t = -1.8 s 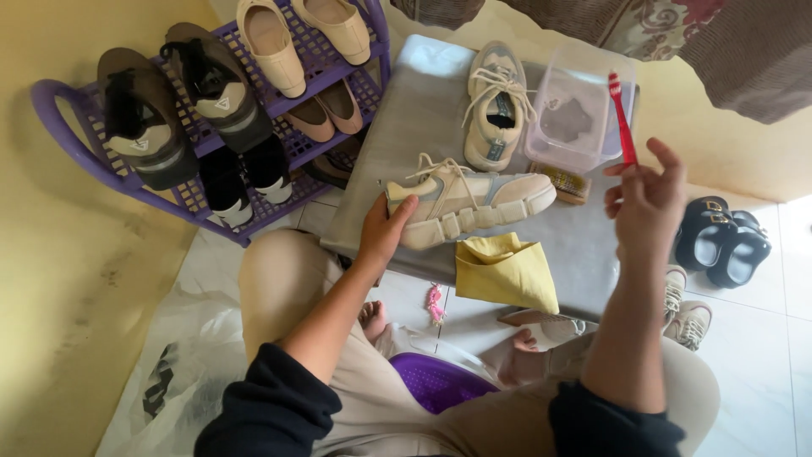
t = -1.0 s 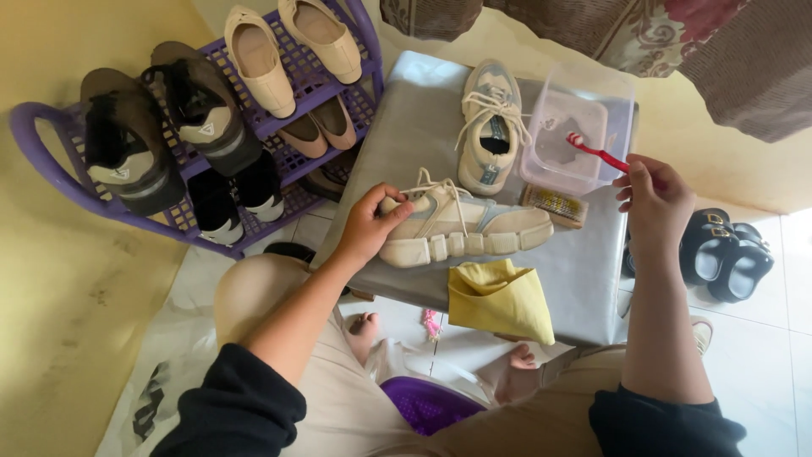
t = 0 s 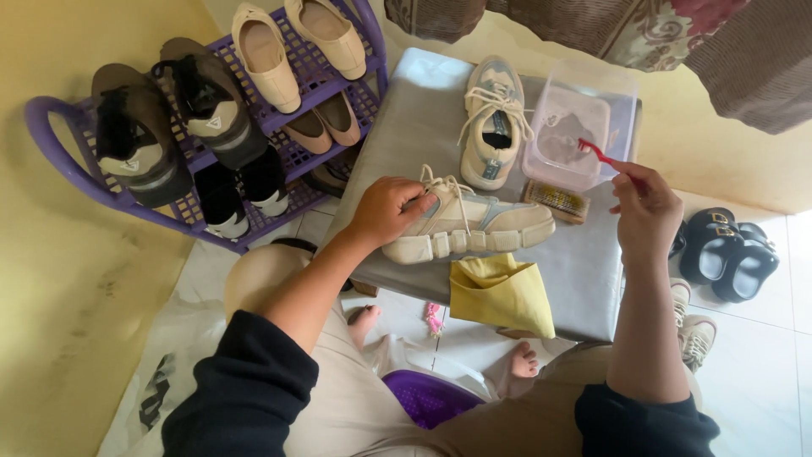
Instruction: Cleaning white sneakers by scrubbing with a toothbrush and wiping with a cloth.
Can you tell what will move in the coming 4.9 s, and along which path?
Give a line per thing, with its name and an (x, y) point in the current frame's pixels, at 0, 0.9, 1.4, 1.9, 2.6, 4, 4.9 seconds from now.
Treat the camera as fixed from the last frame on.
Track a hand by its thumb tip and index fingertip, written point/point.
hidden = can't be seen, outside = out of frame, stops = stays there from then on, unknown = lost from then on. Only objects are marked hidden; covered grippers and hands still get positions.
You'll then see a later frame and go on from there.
red toothbrush: (613, 163) (599, 171) (605, 166) (620, 165) (621, 176) (630, 183) (576, 246)
right hand: (622, 180)/(616, 165) (627, 177)/(612, 174) (629, 185)/(618, 177) (645, 209)/(634, 198) (649, 217)/(638, 201) (630, 241)/(614, 231) (592, 251)/(599, 279)

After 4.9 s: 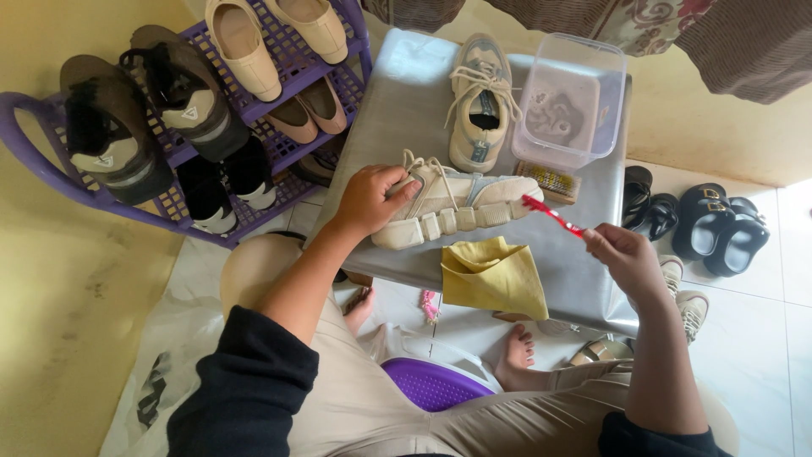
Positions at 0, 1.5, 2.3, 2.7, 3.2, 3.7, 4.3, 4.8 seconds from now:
red toothbrush: (568, 226) (567, 232) (568, 229) (609, 194) (595, 215) (600, 216) (584, 214) (595, 210)
right hand: (584, 231)/(593, 258) (581, 239)/(593, 265) (588, 243)/(577, 258) (646, 229)/(640, 218) (641, 215)/(616, 216) (641, 215)/(636, 222) (636, 209)/(616, 211) (647, 204)/(627, 205)

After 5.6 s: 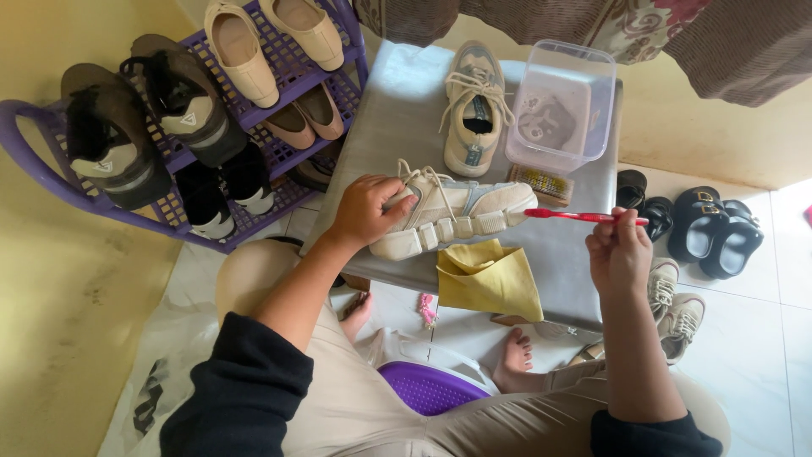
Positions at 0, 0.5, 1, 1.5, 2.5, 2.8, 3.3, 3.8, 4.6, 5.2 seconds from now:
red toothbrush: (586, 217) (579, 216) (567, 220) (569, 221) (591, 218) (590, 217) (588, 220) (578, 223) (590, 222) (585, 223)
right hand: (637, 211)/(617, 212) (631, 211)/(611, 212) (613, 212)/(597, 213) (618, 211)/(600, 213) (644, 216)/(624, 213) (644, 216)/(623, 212) (641, 214)/(622, 214) (630, 214)/(611, 215) (641, 212)/(621, 218) (636, 213)/(619, 217)

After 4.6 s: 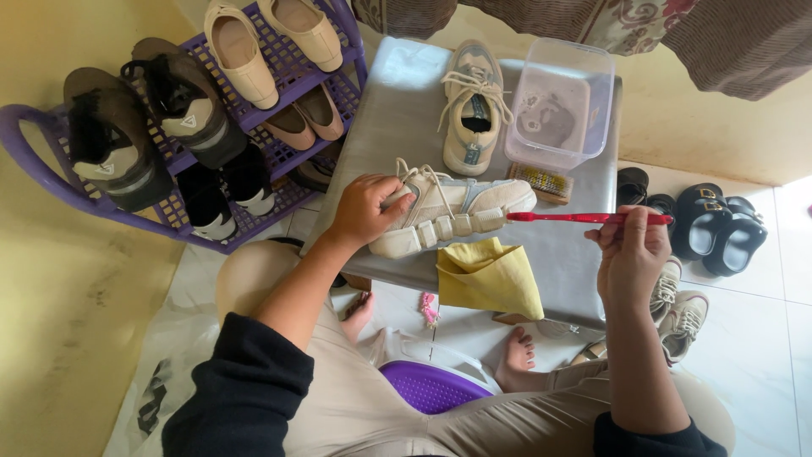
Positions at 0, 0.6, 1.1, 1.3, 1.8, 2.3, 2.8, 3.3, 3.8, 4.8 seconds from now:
red toothbrush: (589, 218) (585, 219) (599, 214) (565, 220) (549, 226) (559, 222) (558, 226) (554, 228) (560, 219) (558, 217)
right hand: (640, 208)/(621, 214) (635, 209)/(618, 213) (652, 219)/(632, 215) (614, 217)/(596, 216) (592, 216)/(579, 218) (608, 218)/(593, 217) (606, 216)/(592, 218) (601, 216)/(587, 218) (608, 208)/(593, 211) (605, 203)/(590, 207)

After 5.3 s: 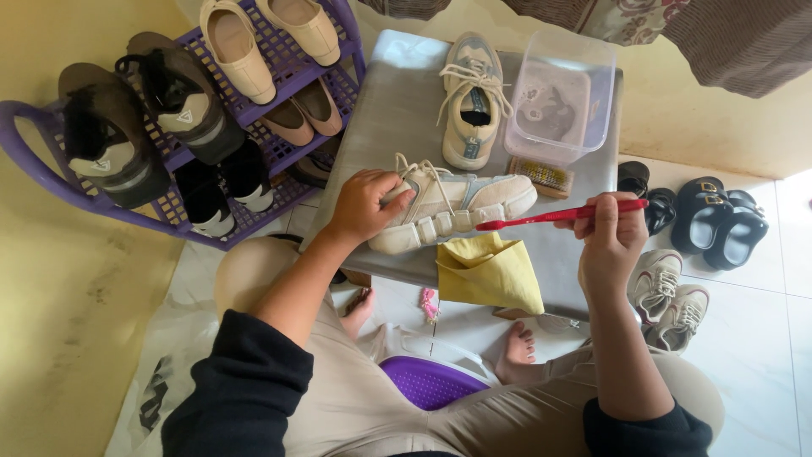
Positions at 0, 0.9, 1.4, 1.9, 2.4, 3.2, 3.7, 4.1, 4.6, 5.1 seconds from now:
red toothbrush: (562, 216) (563, 214) (577, 213) (585, 209) (587, 210) (592, 213) (607, 203) (610, 205) (586, 214) (576, 214)
right hand: (608, 195)/(591, 203) (610, 197)/(594, 204) (624, 195)/(607, 202) (633, 197)/(620, 205) (634, 197)/(619, 206) (643, 199)/(626, 210) (659, 196)/(641, 202) (663, 206)/(642, 208) (637, 215)/(619, 215) (622, 217)/(605, 216)

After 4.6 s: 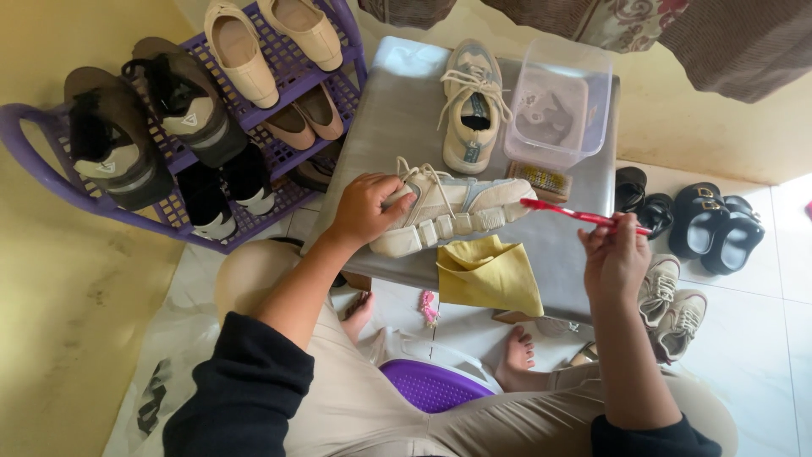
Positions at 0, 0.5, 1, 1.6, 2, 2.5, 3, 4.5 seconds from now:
red toothbrush: (585, 217) (575, 217) (585, 214) (566, 219) (562, 220) (564, 219) (586, 214) (541, 198)
left hand: (415, 197)/(399, 201) (414, 196)/(398, 200) (413, 195)/(398, 200) (414, 194)/(398, 199) (414, 195)/(398, 199) (413, 195)/(398, 200) (403, 197)/(396, 193) (380, 198)/(383, 201)
right hand: (635, 218)/(618, 218) (620, 220)/(604, 220) (632, 219)/(613, 216) (612, 220)/(594, 219) (610, 221)/(591, 218) (615, 221)/(596, 219) (631, 219)/(624, 219) (566, 221)/(560, 214)

